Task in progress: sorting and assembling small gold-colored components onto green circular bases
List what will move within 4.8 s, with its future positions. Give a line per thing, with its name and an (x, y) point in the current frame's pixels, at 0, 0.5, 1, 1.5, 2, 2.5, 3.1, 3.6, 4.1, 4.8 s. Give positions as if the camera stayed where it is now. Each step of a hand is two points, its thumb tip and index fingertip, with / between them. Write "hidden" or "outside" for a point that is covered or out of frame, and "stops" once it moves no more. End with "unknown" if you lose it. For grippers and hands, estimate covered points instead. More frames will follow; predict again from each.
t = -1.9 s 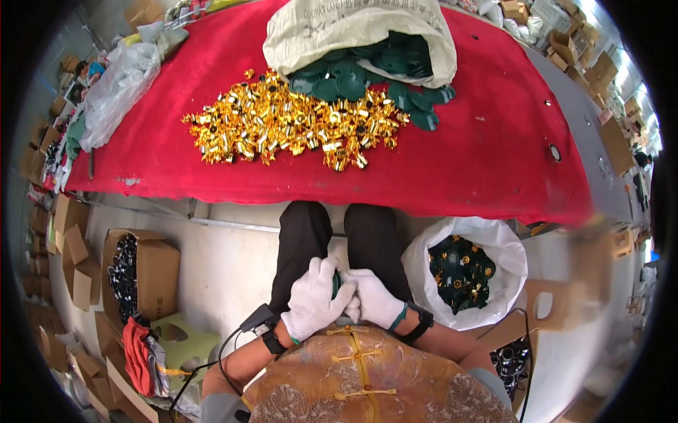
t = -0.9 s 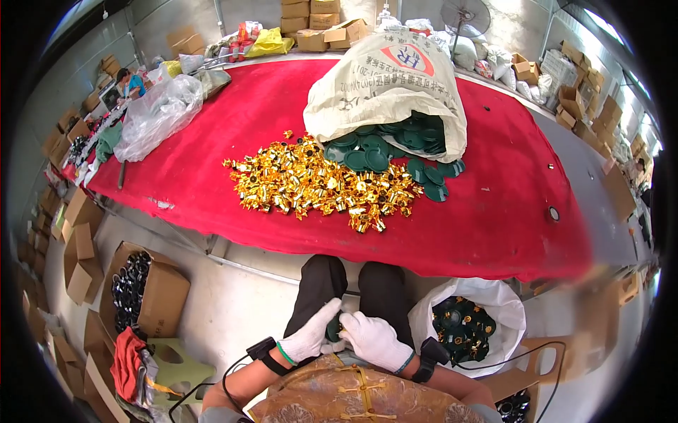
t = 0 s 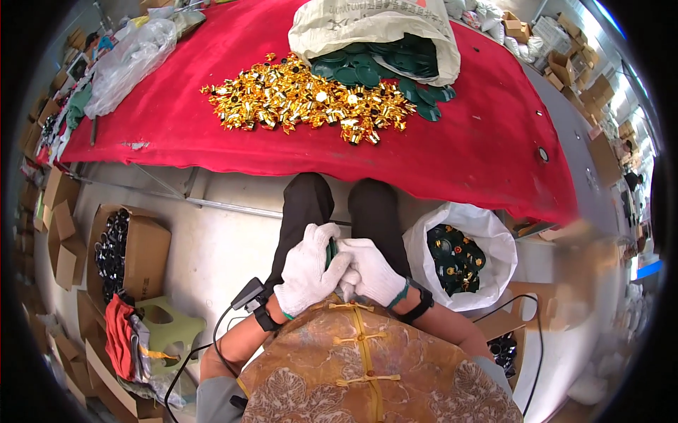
green circular base: (331, 253) (327, 255) (324, 258) (334, 246) (332, 258) (334, 265) (334, 263) (335, 261) (335, 272) (337, 268)
small gold component: hidden (329, 253) (332, 245) (346, 248) (341, 252) (342, 257) (345, 256) (344, 268) (344, 268) hidden
left hand: (338, 250)/(338, 235) (323, 247)/(327, 237) (325, 229)/(331, 223) (354, 268)/(348, 230) (341, 267)/(338, 237) (344, 272)/(340, 242) (351, 282)/(346, 250) (357, 288)/(352, 256) (344, 280)/(343, 252) (346, 280)/(343, 252)
right hand: (338, 244)/(334, 258) (324, 260)/(329, 247) (328, 258)/(331, 237) (343, 258)/(344, 238) (343, 245)/(337, 257) (346, 249)/(346, 257) (341, 262)/(343, 254) (341, 279)/(342, 258) (345, 263)/(341, 269) (344, 261)/(346, 268)

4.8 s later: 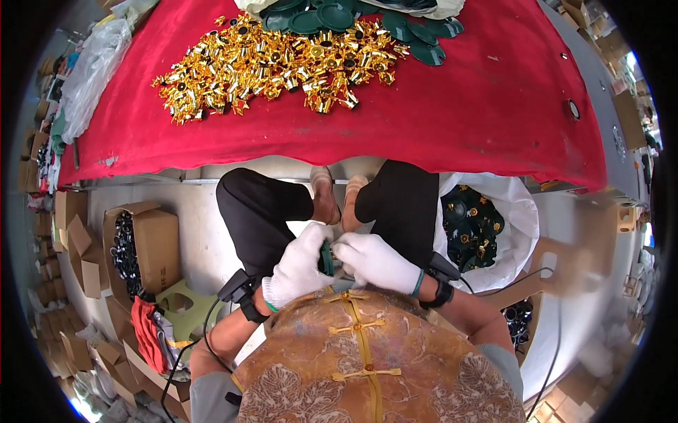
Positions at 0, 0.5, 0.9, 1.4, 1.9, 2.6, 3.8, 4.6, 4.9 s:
green circular base: (326, 259) (328, 265) (323, 262) (326, 258) (329, 255) (317, 237) (324, 226) (327, 231) (337, 242)
small gold component: hidden hidden (335, 264) (337, 251) (342, 248) hidden hidden hidden hidden
small gold component: hidden hidden hidden hidden hidden hidden (347, 211) (343, 221) (344, 227)
left hand: (340, 270)/(332, 242) (340, 270)/(333, 242) (348, 292)/(339, 251) (350, 269)/(333, 237) (352, 274)/(343, 235) (319, 248)/(327, 210) (356, 260)/(330, 195) (352, 261)/(329, 200) (343, 259)/(344, 210)
right hand: (332, 255)/(338, 258) (334, 256)/(338, 253) (333, 277)/(331, 254) (337, 256)/(339, 248) (338, 257)/(338, 251) (341, 122)/(359, 94) (354, 213)/(346, 208) (350, 229)/(345, 220) (354, 231)/(356, 230)

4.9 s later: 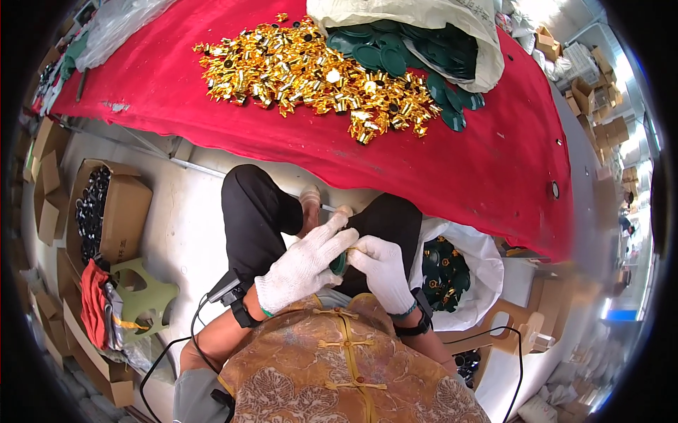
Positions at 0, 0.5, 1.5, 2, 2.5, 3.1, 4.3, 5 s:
green circular base: (339, 261) (337, 258) (334, 261) (334, 264) (335, 275) (337, 275) (331, 266) (325, 266)
small gold component: (348, 249) (347, 257) (347, 261) (347, 264) (345, 274) hidden (346, 267) (334, 269)
left hand: (337, 279)/(356, 234) (346, 292)/(351, 234) (346, 295)/(351, 241) (339, 295)/(349, 245) (333, 290)/(356, 251) (338, 295)/(354, 249) (346, 290)/(353, 257) (334, 297)/(337, 245)
right hand: (351, 255)/(352, 255) (343, 266)/(347, 249) (342, 270)/(348, 251) (344, 273)/(344, 258) (346, 265)/(338, 271) (345, 266)/(340, 270) (347, 270)/(340, 258) (330, 276)/(332, 259)

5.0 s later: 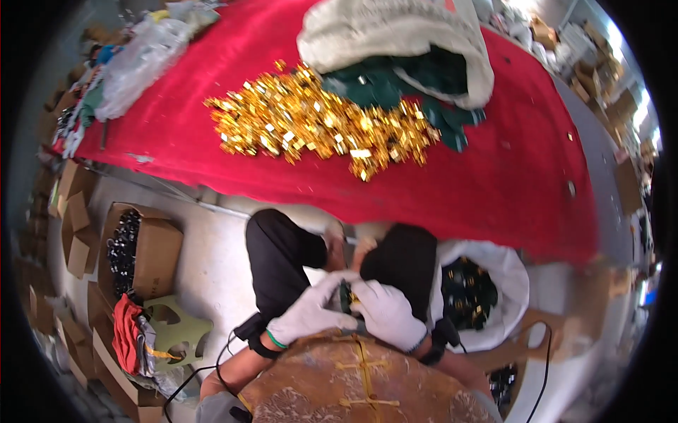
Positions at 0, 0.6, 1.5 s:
right hand: (352, 307)/(353, 291) (355, 311)/(358, 290) (361, 306)/(361, 303)

